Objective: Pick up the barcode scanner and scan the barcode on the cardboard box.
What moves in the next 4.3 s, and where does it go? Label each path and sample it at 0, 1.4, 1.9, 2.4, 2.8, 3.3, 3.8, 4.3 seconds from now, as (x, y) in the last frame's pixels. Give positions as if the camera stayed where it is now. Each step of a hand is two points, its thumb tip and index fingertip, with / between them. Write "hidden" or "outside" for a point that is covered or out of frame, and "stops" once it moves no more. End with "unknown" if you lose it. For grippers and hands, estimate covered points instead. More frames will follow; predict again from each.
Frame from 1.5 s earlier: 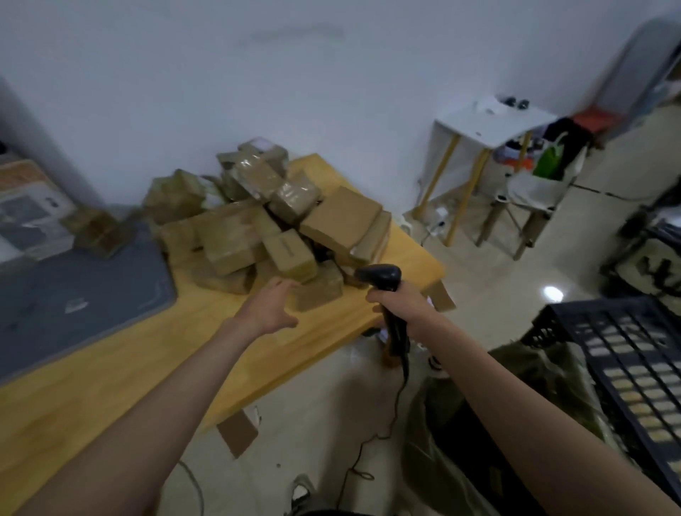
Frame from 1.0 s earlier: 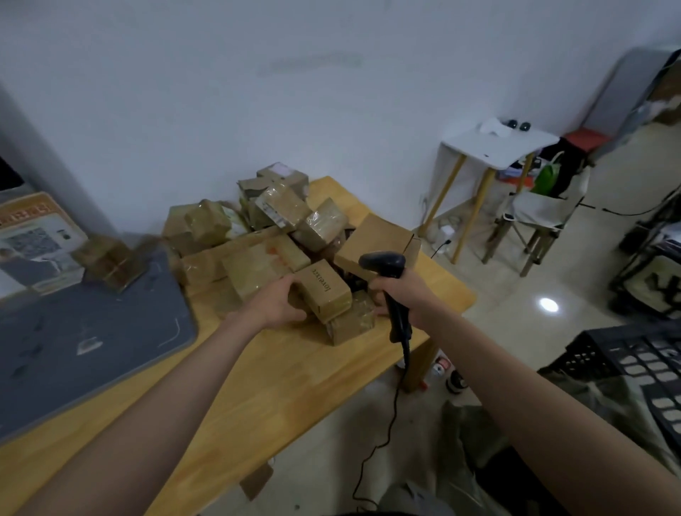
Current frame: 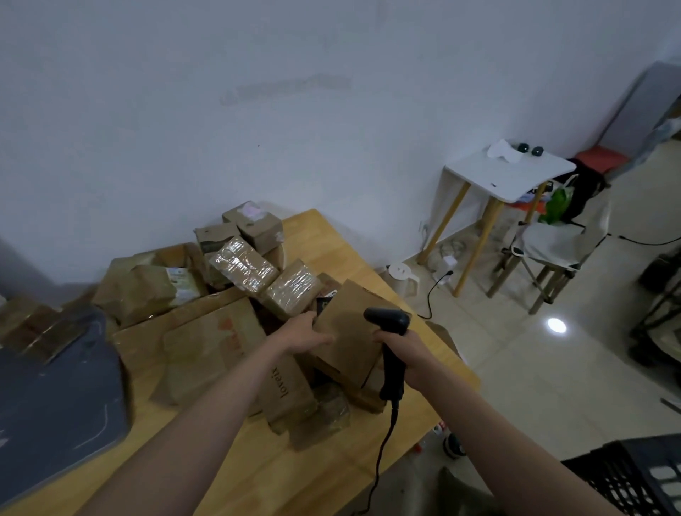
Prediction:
black corded barcode scanner: (392, 340) (108, 476) outside outside outside outside outside outside
flat plain cardboard box with white label: (354, 330) outside outside outside outside outside outside outside
left hand: (336, 336)/(320, 317) outside outside outside outside outside outside outside
right hand: (370, 337)/(379, 330) (52, 511)/(70, 477) outside outside outside outside outside outside

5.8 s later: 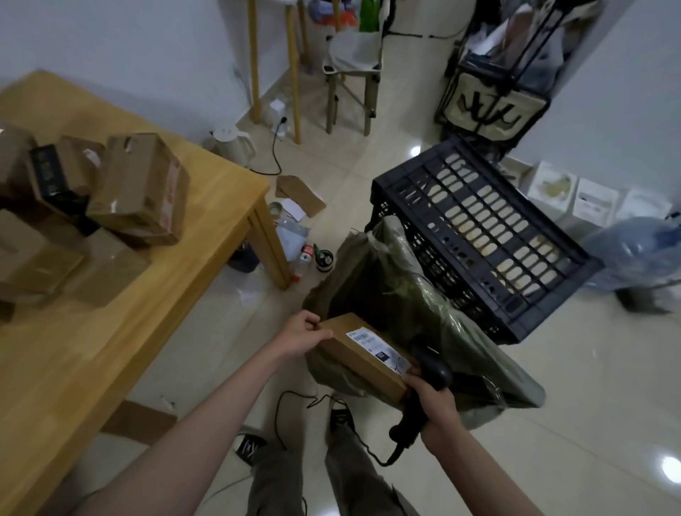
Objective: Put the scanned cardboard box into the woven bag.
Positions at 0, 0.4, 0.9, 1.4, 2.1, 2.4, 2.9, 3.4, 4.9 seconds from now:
black corded barcode scanner: (426, 383) (410, 365) (351, 316) (149, 265) outside outside (16, 206) outside outside
flat plain cardboard box with white label: (365, 356) (385, 337) hidden hidden hidden hidden hidden hidden hidden
small cardboard box with black lettering: (30, 259) (30, 259) (30, 259) (30, 259) (30, 259) (30, 259) (14, 246) outside outside
left hand: (334, 331)/(321, 318) (352, 335)/(346, 317) (273, 326)/(267, 302) (40, 341)/(19, 299) outside outside outside outside outside
right hand: (400, 380)/(407, 376) (390, 357)/(397, 358) (331, 328)/(330, 324) (144, 290)/(145, 291) outside outside outside outside outside

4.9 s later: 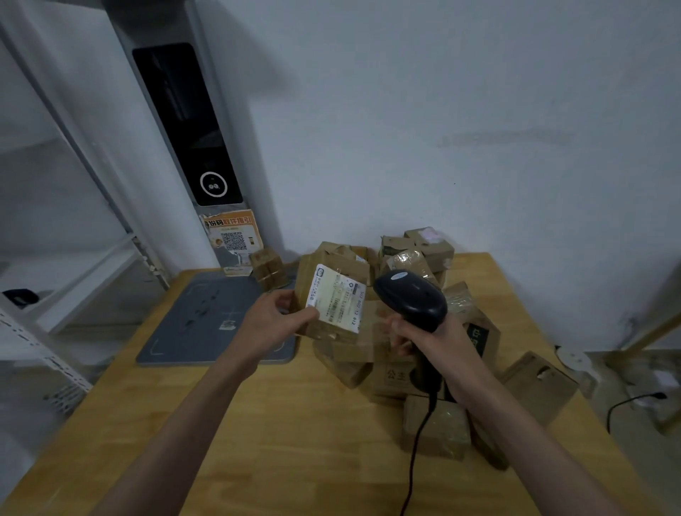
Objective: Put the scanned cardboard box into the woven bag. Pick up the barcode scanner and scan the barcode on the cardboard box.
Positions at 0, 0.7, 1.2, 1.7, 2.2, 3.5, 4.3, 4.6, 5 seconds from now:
black corded barcode scanner: (415, 311) (375, 334) (372, 336) (368, 335) (373, 331) outside outside outside outside
small cardboard box with black lettering: (331, 297) (326, 295) (326, 296) (324, 299) (335, 308) outside outside outside hidden
left hand: (319, 310)/(306, 296) (310, 305)/(298, 289) (310, 306)/(294, 290) (310, 311)/(301, 294) (321, 314)/(308, 298) outside outside outside outside
right hand: (393, 324)/(391, 325) (374, 357)/(367, 330) (369, 357)/(362, 327) (368, 354)/(365, 332) (366, 353)/(368, 323) outside outside outside outside

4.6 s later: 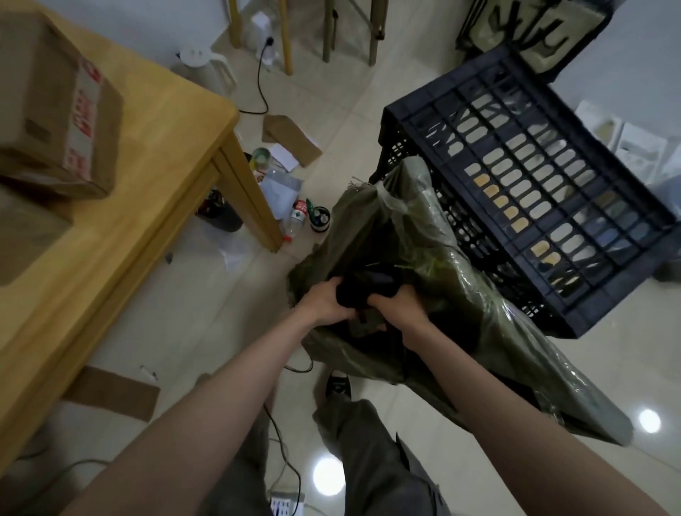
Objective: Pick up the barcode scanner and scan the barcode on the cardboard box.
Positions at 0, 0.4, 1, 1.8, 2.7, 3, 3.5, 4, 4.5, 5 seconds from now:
black corded barcode scanner: (375, 285) (342, 271) outside outside outside outside hidden hidden hidden hidden
left hand: (357, 315)/(346, 283) (287, 307)/(273, 258) outside outside outside outside unknown
right hand: (369, 297)/(376, 291) (324, 284)/(331, 272) outside outside outside outside unknown

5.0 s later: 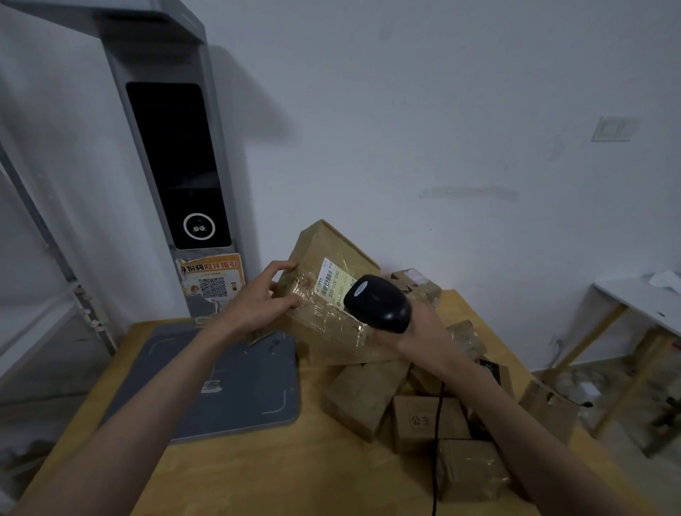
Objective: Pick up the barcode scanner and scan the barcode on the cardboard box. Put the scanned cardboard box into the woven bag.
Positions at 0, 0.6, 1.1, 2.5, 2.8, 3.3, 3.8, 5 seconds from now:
black corded barcode scanner: (378, 304) (371, 309) (395, 324) outside outside outside outside (639, 468)
taped cardboard box with red print: (330, 290) (331, 290) (346, 310) outside outside outside hidden hidden
left hand: (304, 294)/(298, 261) (299, 298)/(295, 262) (308, 318)/(309, 280) outside outside outside outside (531, 440)/(510, 411)
right hand: (368, 332)/(368, 306) (361, 330)/(363, 309) (387, 346)/(389, 332) outside outside outside outside (607, 462)/(607, 462)

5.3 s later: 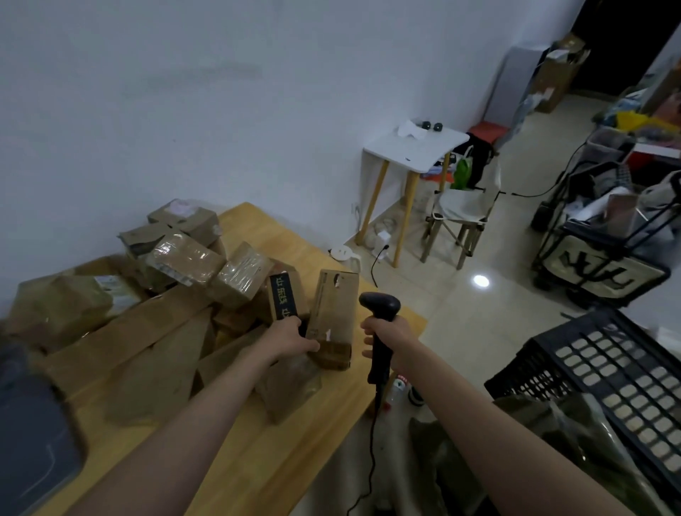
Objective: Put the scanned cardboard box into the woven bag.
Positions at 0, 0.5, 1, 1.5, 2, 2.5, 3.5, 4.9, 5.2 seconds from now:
black corded barcode scanner: (381, 325) (369, 312) (405, 298) (277, 313) (172, 430) (209, 437) (258, 470) (164, 476) (167, 492)
SF cardboard box with red and white tape: (333, 317) (336, 319) (366, 295) (244, 270) (134, 467) (186, 474) (202, 493) (184, 494) (187, 486)
left hand: (319, 344)/(303, 327) (342, 336)/(324, 325) (372, 319)/(350, 301) (248, 342)/(187, 312) outside outside outside outside/(67, 502) outside/(84, 493)
right hand: (360, 328)/(363, 325) (353, 313)/(356, 309) (388, 302)/(393, 296) (256, 331)/(256, 323) (147, 452)/(145, 447) (185, 455)/(190, 441) (241, 493)/(245, 488) (182, 498)/(177, 488) (183, 512)/(180, 496)

